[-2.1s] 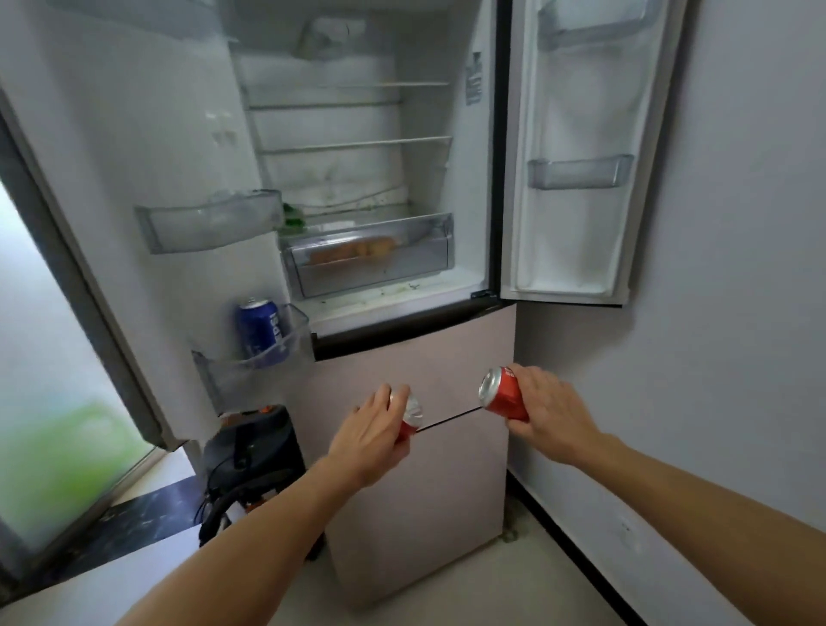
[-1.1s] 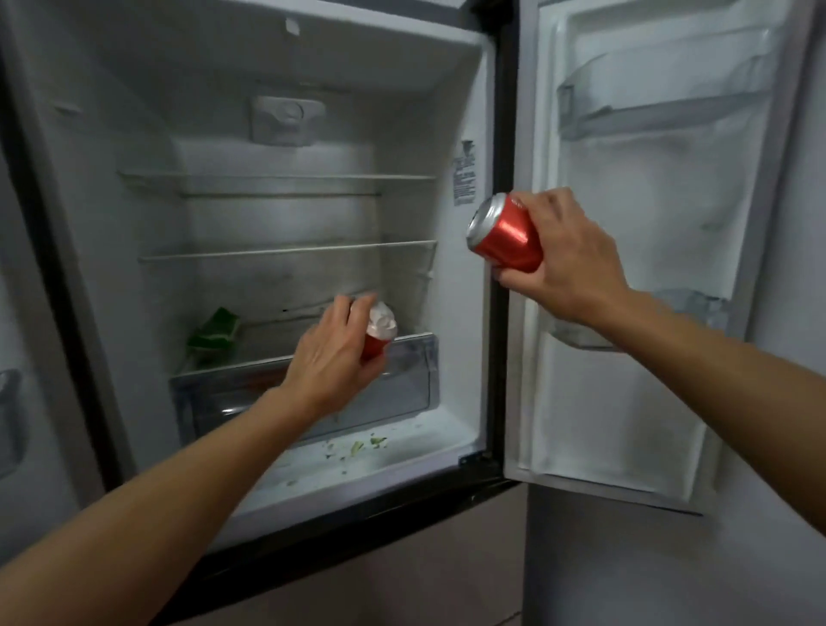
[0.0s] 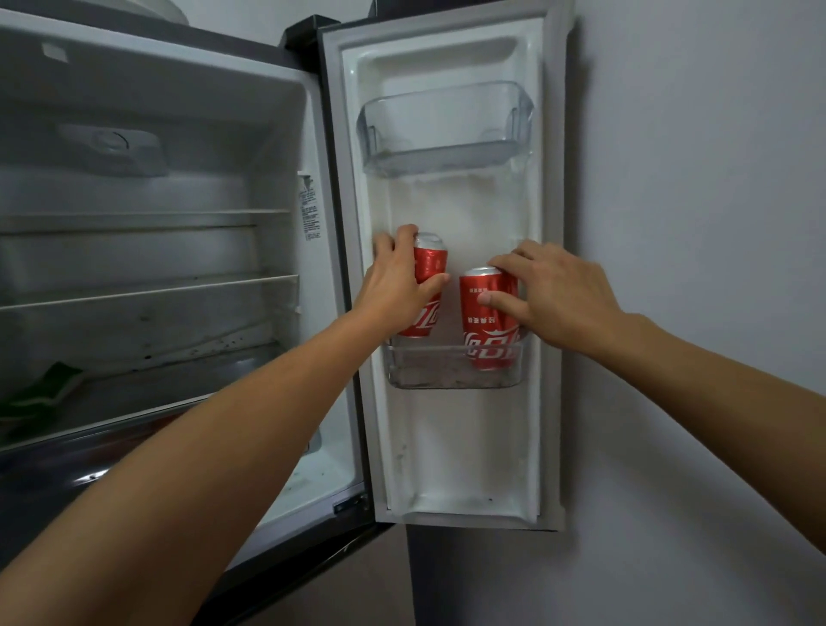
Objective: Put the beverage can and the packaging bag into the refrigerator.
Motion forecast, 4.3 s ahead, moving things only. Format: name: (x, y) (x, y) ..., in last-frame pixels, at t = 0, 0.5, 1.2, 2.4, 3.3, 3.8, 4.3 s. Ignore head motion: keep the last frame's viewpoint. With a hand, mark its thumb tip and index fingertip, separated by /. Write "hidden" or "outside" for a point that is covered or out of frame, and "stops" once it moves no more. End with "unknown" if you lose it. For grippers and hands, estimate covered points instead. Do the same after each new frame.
red cola can: (423, 287) (429, 321) (437, 326) hidden hidden hidden hidden
red cola can: (488, 318) (495, 319) (511, 295) hidden hidden hidden hidden
left hand: (447, 271)/(417, 225) (433, 281)/(405, 261) (327, 414)/(321, 405) unknown
right hand: (479, 293)/(491, 259) (487, 294)/(494, 250) (443, 355)/(444, 317) unknown

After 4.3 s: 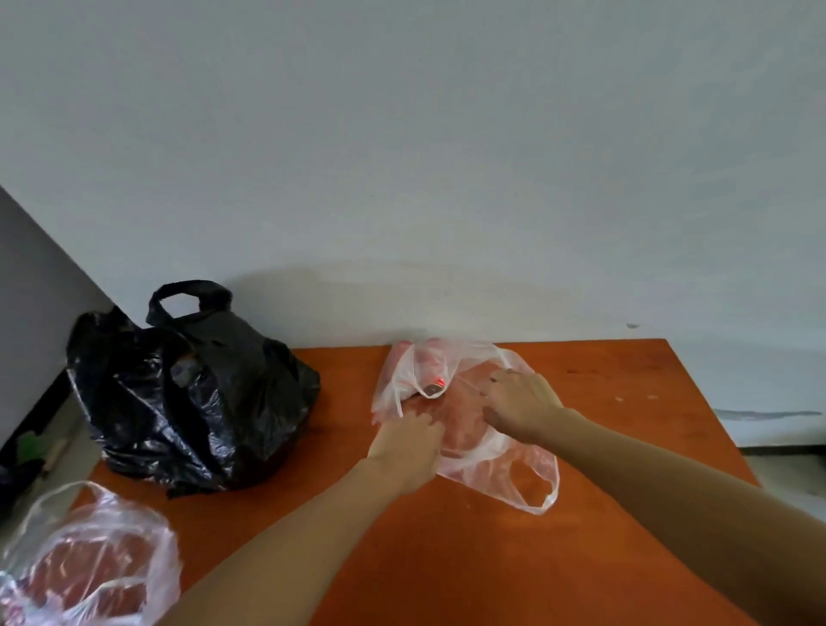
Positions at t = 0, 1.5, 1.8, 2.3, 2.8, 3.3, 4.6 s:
red cola can: hidden (429, 425) (425, 415) (425, 416) (440, 428) (445, 438) hidden
red cola can: hidden (438, 394) (438, 394) (436, 423) (478, 367) (484, 373) hidden
large clear plastic bag: (465, 419) (449, 463) (456, 459) (451, 460) (441, 450) (438, 445) hidden
left hand: (436, 439)/(432, 431) (424, 431)/(424, 390) (422, 395)/(413, 375) (412, 400)/(413, 399) (432, 430)/(429, 401) (446, 457)/(440, 400) unknown
right hand: (487, 399)/(475, 382) (457, 392)/(464, 399) (463, 400)/(457, 377) (436, 472)/(439, 434) (473, 413)/(493, 378) (470, 416)/(496, 382) unknown

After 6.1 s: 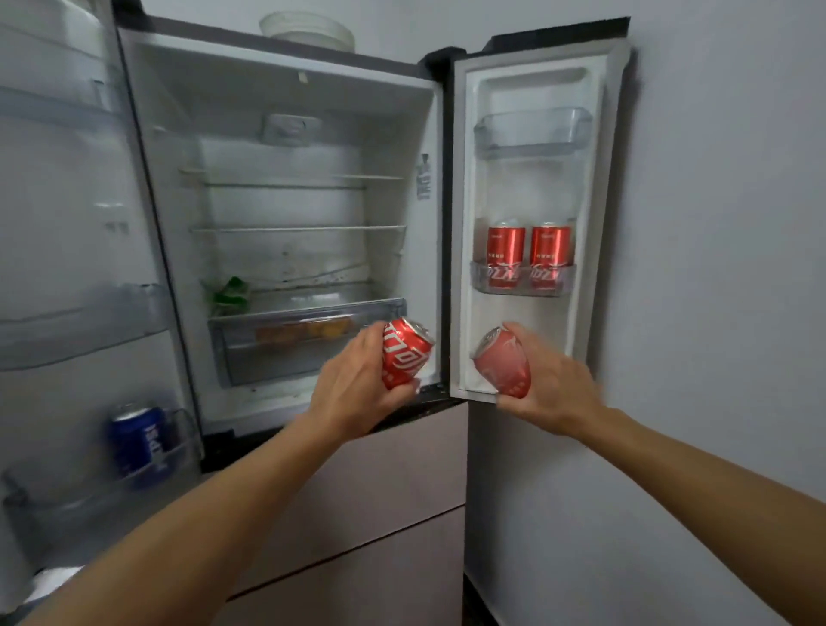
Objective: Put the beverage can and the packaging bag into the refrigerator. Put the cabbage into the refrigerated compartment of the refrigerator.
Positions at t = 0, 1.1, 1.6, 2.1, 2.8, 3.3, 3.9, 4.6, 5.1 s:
red cola can: (404, 352) (107, 491) (118, 489) (118, 489) (118, 489) hidden hidden hidden hidden
red cola can: (503, 361) (266, 355) (89, 222) (44, 299) (48, 327) hidden hidden hidden hidden
left hand: (421, 381)/(390, 323) (141, 457)/(99, 418) (41, 345)/(18, 312) (15, 365)/outside outside unknown
right hand: (491, 400)/(508, 321) (254, 382)/(264, 319) (43, 237)/(88, 182) (45, 323)/(25, 284) outside unknown

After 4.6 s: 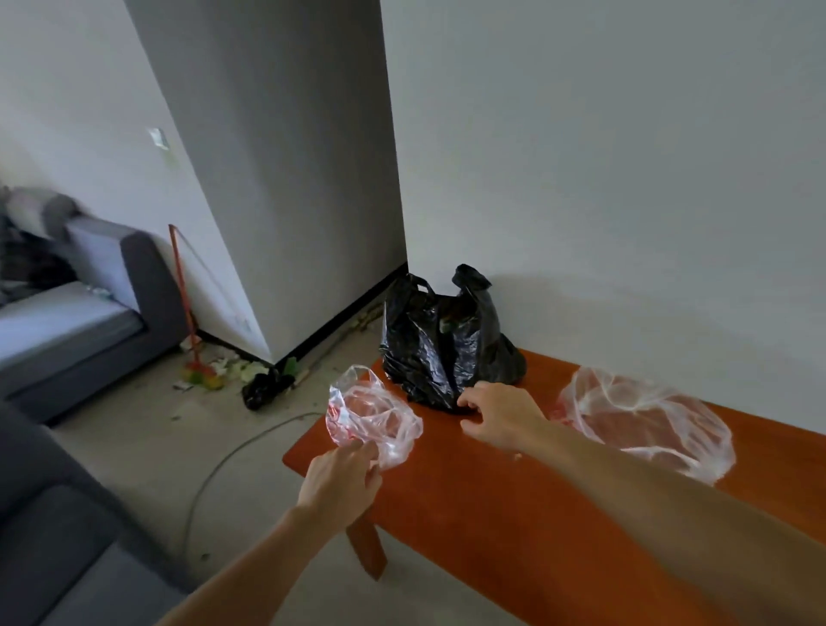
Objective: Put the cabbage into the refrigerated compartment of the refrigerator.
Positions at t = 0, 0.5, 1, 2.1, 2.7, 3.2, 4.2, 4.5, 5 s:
black plastic bag: (448, 346) (435, 345) (449, 365) (453, 371) (446, 353) (442, 369) (441, 340) (447, 334) (447, 334)
pale green cabbage: hidden hidden hidden (469, 359) (469, 359) (469, 359) (515, 366) (522, 360) (520, 354)
left hand: (376, 462)/(377, 461) (372, 348)/(374, 351) (445, 328)/(460, 314) (423, 399)/(448, 403) (455, 348)/(462, 340) (434, 390)/(447, 362) (477, 346)/(482, 346) (513, 345)/(514, 341) (516, 342)/(521, 344)
right hand: (459, 418)/(456, 400) (427, 305)/(426, 296) (490, 332)/(488, 325) (528, 415)/(519, 416) (497, 333)/(492, 334) (502, 357)/(503, 370) (543, 353)/(545, 355) (552, 354)/(556, 360) (536, 356)/(552, 358)

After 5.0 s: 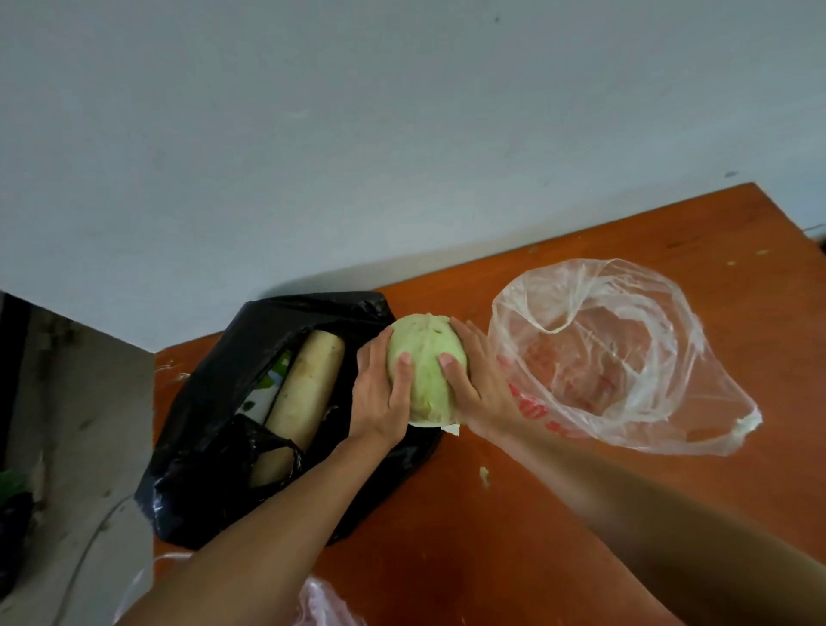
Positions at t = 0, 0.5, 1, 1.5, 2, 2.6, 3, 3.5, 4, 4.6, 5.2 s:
pale green cabbage: (425, 369) (410, 489) hidden hidden hidden hidden hidden hidden hidden hidden hidden
left hand: (405, 353)/(392, 325) (388, 466)/(383, 360) unknown
right hand: (446, 351)/(451, 319) (457, 471)/(490, 372) unknown

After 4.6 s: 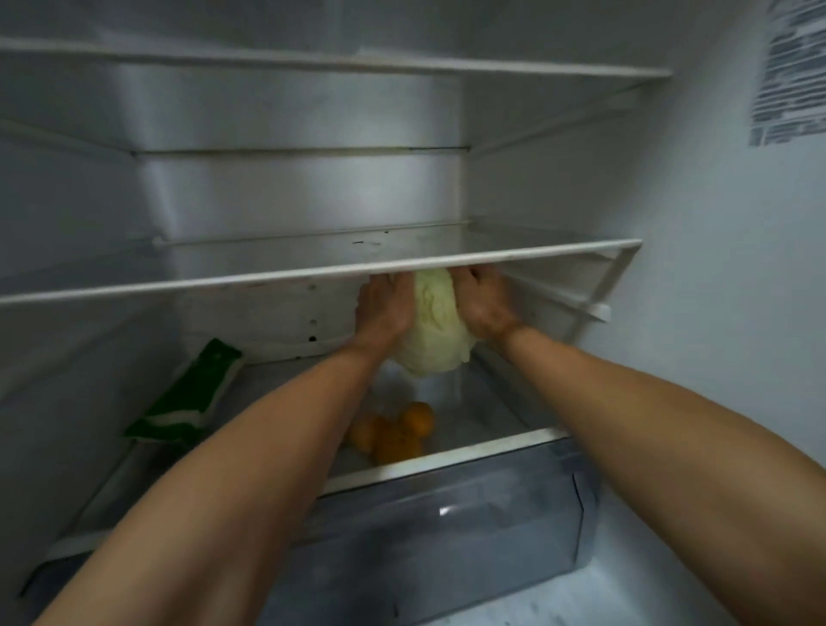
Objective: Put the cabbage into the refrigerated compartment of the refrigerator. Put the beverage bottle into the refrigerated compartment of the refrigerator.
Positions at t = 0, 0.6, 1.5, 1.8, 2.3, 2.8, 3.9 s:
pale green cabbage: (434, 320) (436, 312) (462, 320) (462, 320) hidden hidden hidden
left hand: (401, 262)/(392, 272) (416, 276)/(412, 278) (375, 423)/(360, 415) outside unknown
right hand: (450, 258)/(443, 271) (446, 276)/(457, 273) (437, 428)/(437, 399) outside/(322, 566) unknown

